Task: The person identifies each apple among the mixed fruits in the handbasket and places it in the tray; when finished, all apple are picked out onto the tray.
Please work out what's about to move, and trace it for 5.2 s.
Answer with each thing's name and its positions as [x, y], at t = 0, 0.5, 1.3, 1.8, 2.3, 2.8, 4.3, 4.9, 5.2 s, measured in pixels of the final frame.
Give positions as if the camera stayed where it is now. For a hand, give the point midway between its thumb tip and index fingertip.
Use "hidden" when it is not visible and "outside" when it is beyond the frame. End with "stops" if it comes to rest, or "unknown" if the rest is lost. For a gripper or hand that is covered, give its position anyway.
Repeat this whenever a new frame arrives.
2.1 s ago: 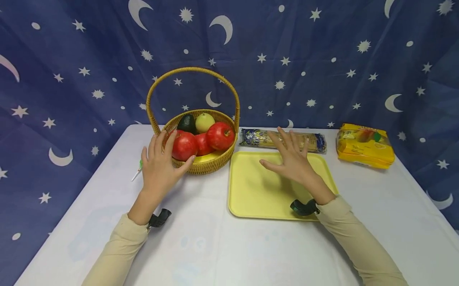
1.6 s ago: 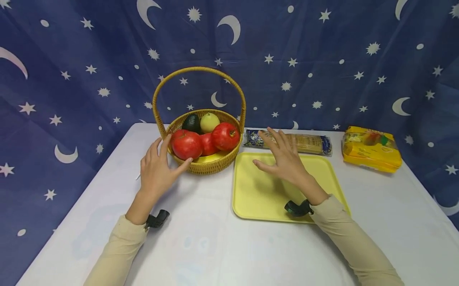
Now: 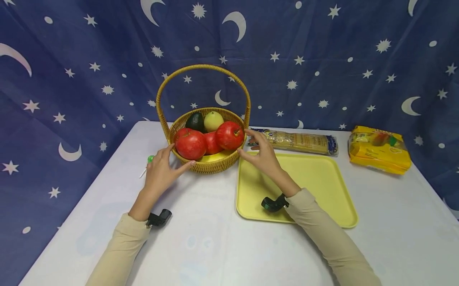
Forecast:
red apple: [230, 135] [230, 135] [230, 135] [231, 135] [230, 136] [231, 135] [241, 136] [243, 142] [245, 143]
right hand: [241, 141] [235, 139] [232, 135] [231, 135] [232, 135] [232, 136] [243, 137] [244, 142] [246, 143]

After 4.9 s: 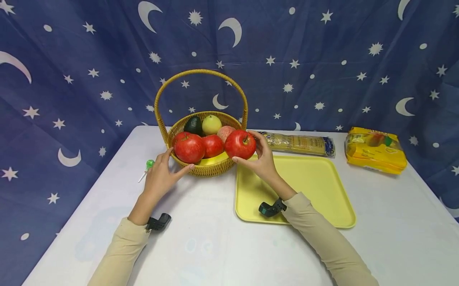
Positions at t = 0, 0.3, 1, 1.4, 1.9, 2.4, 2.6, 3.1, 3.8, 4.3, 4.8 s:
red apple: [240, 145] [243, 145] [245, 148] [248, 150] [250, 150] [253, 153] [254, 155] [255, 158] stops
right hand: [242, 145] [244, 145] [246, 147] [248, 148] [249, 149] [253, 152] [253, 154] [253, 157] [252, 160] [250, 158] [249, 156]

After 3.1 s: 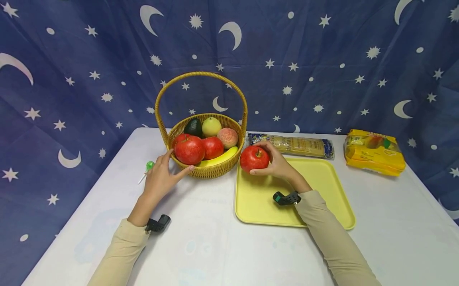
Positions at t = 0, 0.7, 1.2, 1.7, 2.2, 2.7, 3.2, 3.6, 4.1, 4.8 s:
right hand: [252, 159] [251, 161] [250, 160] [249, 158] [249, 157] [250, 157] [252, 154] [253, 152] [253, 150] [252, 146]

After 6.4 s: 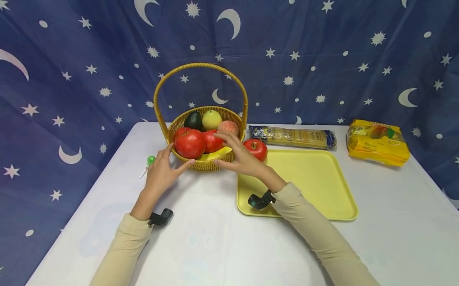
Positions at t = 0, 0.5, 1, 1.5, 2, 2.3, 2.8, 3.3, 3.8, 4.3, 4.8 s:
red apple: [190, 144] [190, 144] [190, 144] [190, 144] [190, 144] [191, 144] [193, 144] [195, 145] [197, 145] [199, 145] [202, 145]
right hand: [214, 149] [206, 149] [198, 144] [195, 139] [190, 142] [193, 143] [196, 143] [197, 142] stops

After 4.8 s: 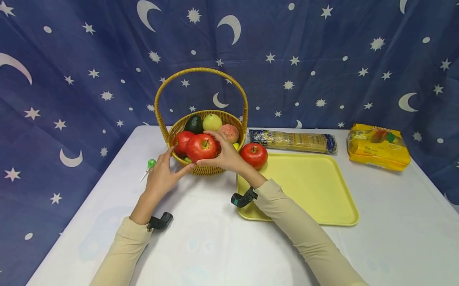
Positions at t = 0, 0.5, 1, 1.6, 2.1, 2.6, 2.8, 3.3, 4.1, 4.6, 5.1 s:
red apple: [202, 149] [203, 149] [205, 150] [207, 152] [215, 156] [222, 161] [224, 162] [230, 164] [242, 157] [254, 150] [261, 147]
right hand: [200, 147] [201, 147] [204, 148] [206, 153] [214, 155] [221, 160] [223, 161] [230, 163] [241, 155] [254, 147] [261, 144]

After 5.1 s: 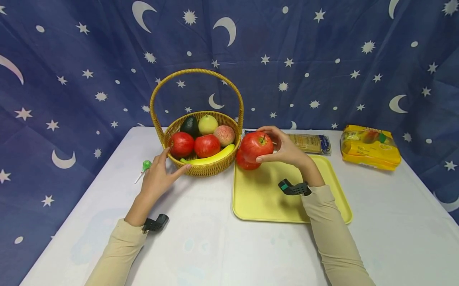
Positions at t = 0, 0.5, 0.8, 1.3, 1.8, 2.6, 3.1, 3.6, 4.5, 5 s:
red apple: [257, 147] [264, 146] [268, 145] [273, 145] [279, 148] [280, 153] [279, 157] stops
right hand: [257, 145] [264, 143] [268, 142] [274, 142] [279, 144] [280, 150] [278, 154] [277, 155] [277, 152] [279, 150]

